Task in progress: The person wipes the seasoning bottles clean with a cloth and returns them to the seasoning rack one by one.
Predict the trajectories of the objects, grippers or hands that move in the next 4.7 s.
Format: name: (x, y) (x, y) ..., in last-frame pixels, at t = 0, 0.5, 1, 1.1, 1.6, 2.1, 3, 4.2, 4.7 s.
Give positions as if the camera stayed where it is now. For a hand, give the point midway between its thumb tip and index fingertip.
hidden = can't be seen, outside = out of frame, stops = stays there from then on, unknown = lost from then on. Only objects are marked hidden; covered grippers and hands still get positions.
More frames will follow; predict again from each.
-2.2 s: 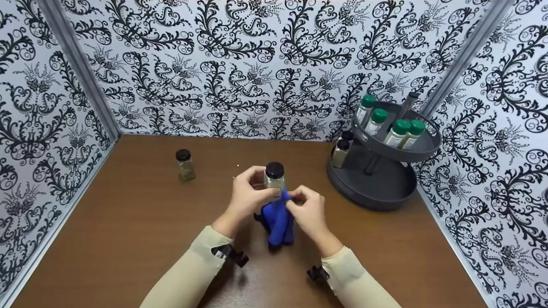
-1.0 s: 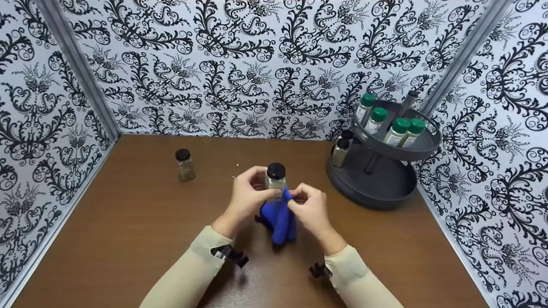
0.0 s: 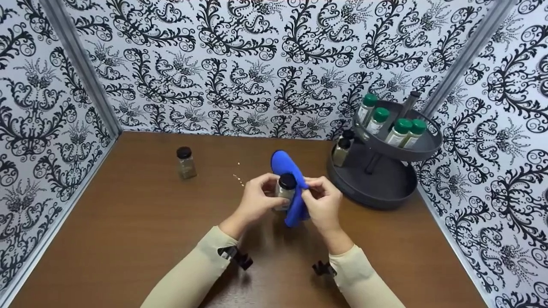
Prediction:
black-capped glass jar of pale seasoning: (285, 191) (277, 179) (270, 187) (271, 189) (268, 193) (269, 194) (274, 195) (290, 189) (279, 173)
blue cloth with black trim: (293, 185) (280, 217) (306, 192) (309, 191) (312, 188) (311, 190) (307, 192) (302, 190) (284, 215)
left hand: (288, 193) (279, 183) (270, 190) (270, 191) (268, 196) (267, 184) (276, 198) (294, 191) (284, 178)
right hand: (304, 190) (294, 198) (323, 182) (327, 180) (333, 177) (331, 178) (327, 179) (311, 185) (296, 197)

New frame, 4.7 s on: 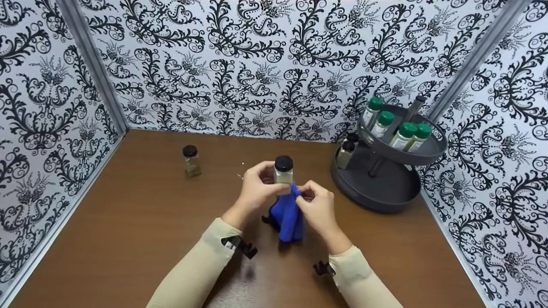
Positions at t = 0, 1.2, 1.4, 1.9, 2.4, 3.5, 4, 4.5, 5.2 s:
black-capped glass jar of pale seasoning: (283, 174) (289, 178) (291, 183) (289, 179) (292, 185) (290, 184) (291, 185) (285, 175) (296, 189)
blue cloth with black trim: (287, 216) (290, 213) (300, 196) (295, 191) (301, 173) (300, 182) (297, 174) (285, 210) (304, 176)
left hand: (288, 179) (293, 183) (295, 187) (293, 184) (296, 189) (294, 188) (296, 190) (289, 180) (298, 194)
right hand: (300, 197) (302, 191) (311, 186) (305, 193) (315, 190) (311, 191) (312, 190) (300, 198) (315, 188)

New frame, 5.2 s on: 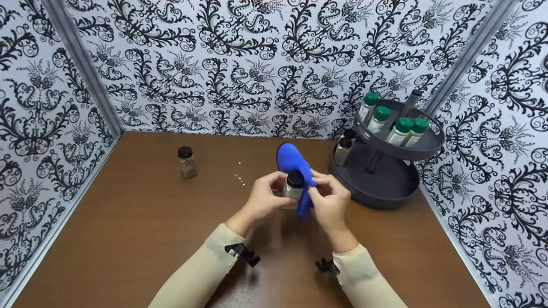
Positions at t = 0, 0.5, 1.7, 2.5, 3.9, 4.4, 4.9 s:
black-capped glass jar of pale seasoning: (293, 188) (282, 177) (281, 176) (286, 185) (267, 187) (267, 188) (274, 189)
blue cloth with black trim: (300, 175) (283, 215) (280, 215) (295, 189) (305, 191) (304, 193) (298, 195)
left hand: (295, 193) (286, 181) (285, 181) (289, 189) (266, 191) (268, 184) (273, 191)
right hand: (311, 186) (297, 198) (294, 199) (303, 191) (322, 180) (318, 181) (312, 183)

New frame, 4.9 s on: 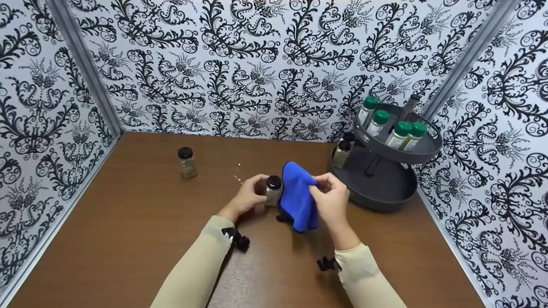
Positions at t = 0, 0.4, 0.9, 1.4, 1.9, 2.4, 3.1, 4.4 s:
black-capped glass jar of pale seasoning: (273, 191) (274, 192) (291, 193) (288, 185) (287, 184) (291, 188) (285, 182) (286, 182)
blue cloth with black trim: (298, 197) (299, 198) (303, 187) (297, 201) (294, 215) (300, 184) (288, 216) (291, 215)
left hand: (272, 193) (275, 193) (295, 194) (292, 186) (292, 185) (294, 190) (289, 184) (290, 184)
right hand: (311, 185) (312, 186) (314, 184) (305, 192) (305, 194) (310, 188) (300, 195) (303, 194)

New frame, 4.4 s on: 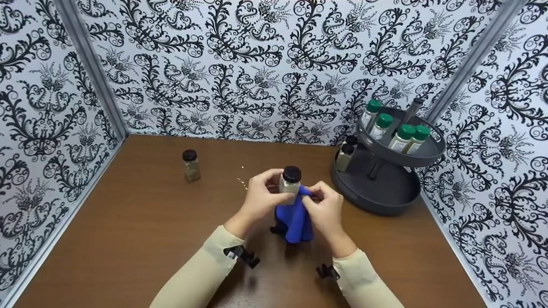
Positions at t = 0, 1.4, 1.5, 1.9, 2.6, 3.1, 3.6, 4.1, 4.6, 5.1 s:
black-capped glass jar of pale seasoning: (289, 185) (298, 194) (296, 194) (286, 183) (287, 186) (286, 184) (287, 183) (288, 186) (287, 187) (278, 180)
blue cloth with black trim: (295, 217) (306, 181) (305, 184) (292, 199) (300, 208) (292, 218) (287, 220) (294, 215) (301, 207) (288, 215)
left hand: (293, 186) (301, 197) (300, 196) (290, 186) (289, 187) (285, 188) (287, 189) (287, 192) (288, 192) (277, 186)
right hand: (307, 197) (317, 190) (315, 191) (304, 201) (314, 191) (312, 194) (309, 197) (312, 195) (317, 192) (306, 198)

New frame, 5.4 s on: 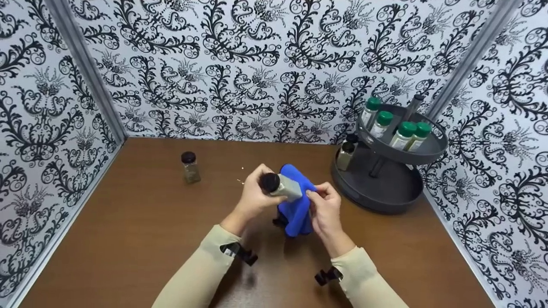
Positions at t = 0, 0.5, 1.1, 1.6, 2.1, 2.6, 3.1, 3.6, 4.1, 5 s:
black-capped glass jar of pale seasoning: (282, 186) (278, 182) (280, 183) (282, 186) (280, 183) (259, 168) (269, 175) (298, 183) (343, 174) (347, 163)
blue cloth with black trim: (295, 204) (295, 205) (292, 215) (304, 207) (295, 214) (279, 212) (296, 210) stops
left hand: (282, 191) (278, 187) (280, 189) (281, 191) (280, 188) (260, 173) (269, 181) (302, 187) (344, 177) (348, 166)
right hand: (311, 194) (310, 195) (307, 196) (314, 192) (307, 197) (304, 196) (322, 198) (351, 190) (361, 194) (364, 199)

